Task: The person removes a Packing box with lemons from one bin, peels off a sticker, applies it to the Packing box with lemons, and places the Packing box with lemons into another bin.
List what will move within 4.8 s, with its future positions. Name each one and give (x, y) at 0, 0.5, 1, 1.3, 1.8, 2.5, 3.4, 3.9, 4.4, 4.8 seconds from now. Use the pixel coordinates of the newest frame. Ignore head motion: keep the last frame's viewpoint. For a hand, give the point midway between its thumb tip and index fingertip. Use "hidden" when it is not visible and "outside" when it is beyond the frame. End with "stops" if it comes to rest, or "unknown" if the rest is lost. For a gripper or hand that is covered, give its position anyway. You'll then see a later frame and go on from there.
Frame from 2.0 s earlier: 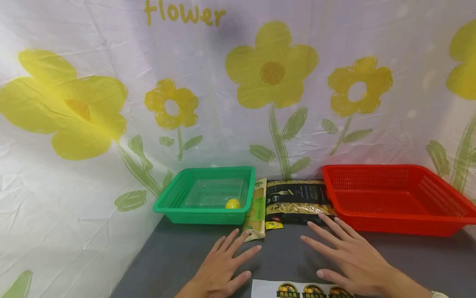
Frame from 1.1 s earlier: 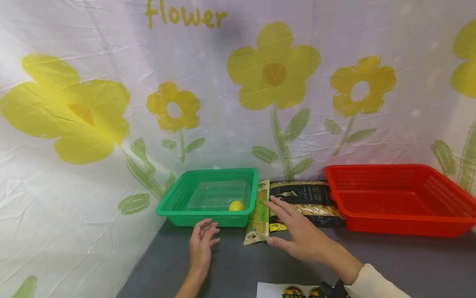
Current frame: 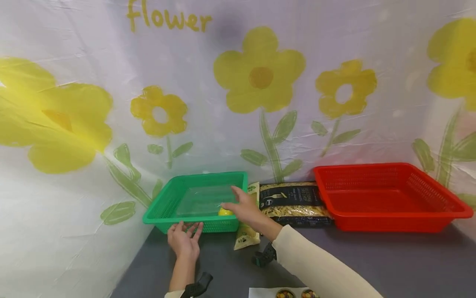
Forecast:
clear plastic box with lemon: (206, 203) (206, 203) (206, 203) (204, 201) (203, 199) (204, 194) (211, 188) (225, 192) (244, 200) (260, 210)
right hand: (222, 192) (219, 189) (218, 192) (217, 193) (216, 199) (222, 185) (234, 177) (253, 180) (274, 189) (290, 199)

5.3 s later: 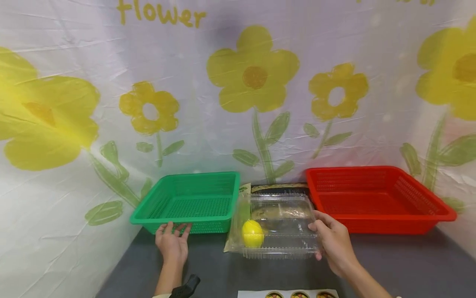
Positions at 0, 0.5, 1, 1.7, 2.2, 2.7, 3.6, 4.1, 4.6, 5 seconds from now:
clear plastic box with lemon: (279, 225) (284, 239) (289, 252) stops
left hand: (165, 221) (166, 221) (165, 221) (168, 220) (192, 223) (221, 241) (238, 289) (242, 291) stops
right hand: (306, 216) (312, 228) (315, 238) (312, 238) (319, 230) (309, 238) outside outside outside outside

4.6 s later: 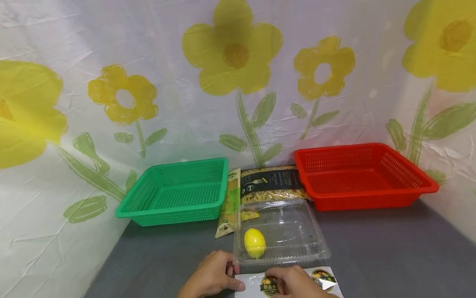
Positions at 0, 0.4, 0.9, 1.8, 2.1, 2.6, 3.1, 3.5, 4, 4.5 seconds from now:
round black and gold sticker: (270, 286) (270, 286) (270, 284) (267, 287) (267, 288) (268, 289) (265, 288) (274, 262) (276, 227) (275, 219)
left hand: (235, 278) (235, 278) (235, 278) (235, 277) (236, 277) (236, 278) (234, 276) (226, 264) (232, 232) (252, 221)
right hand: (261, 283) (263, 283) (263, 283) (265, 285) (263, 284) (263, 284) (263, 282) (270, 254) (274, 222) (274, 215)

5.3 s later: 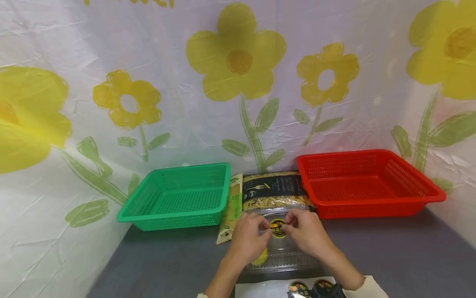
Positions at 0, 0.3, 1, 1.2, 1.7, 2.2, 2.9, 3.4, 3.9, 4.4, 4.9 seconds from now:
clear plastic box with lemon: (280, 242) (280, 242) (280, 242) (280, 242) (280, 242) (280, 242) (283, 239) (282, 239) (282, 232) (280, 225) (290, 198)
round black and gold sticker: (278, 228) (278, 230) (280, 231) (279, 231) (279, 228) (279, 228) (279, 228) (278, 229) (276, 221) (276, 213) (287, 187)
left hand: (264, 229) (265, 229) (266, 227) (266, 229) (248, 219) (235, 223) (237, 229) (236, 228) (235, 224) (232, 214) (242, 191)
right hand: (277, 225) (278, 227) (276, 221) (275, 218) (293, 202) (349, 180) (394, 198) (393, 200) (391, 199) stops

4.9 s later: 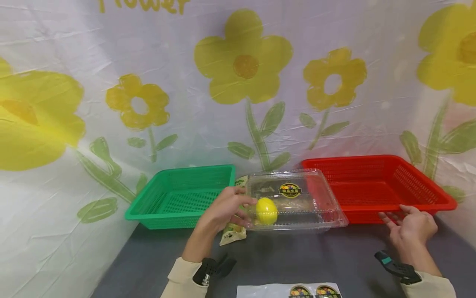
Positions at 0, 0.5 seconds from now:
clear plastic box with lemon: (292, 201) (322, 179)
round black and gold sticker: (290, 190) (320, 165)
left hand: (245, 193) (279, 174)

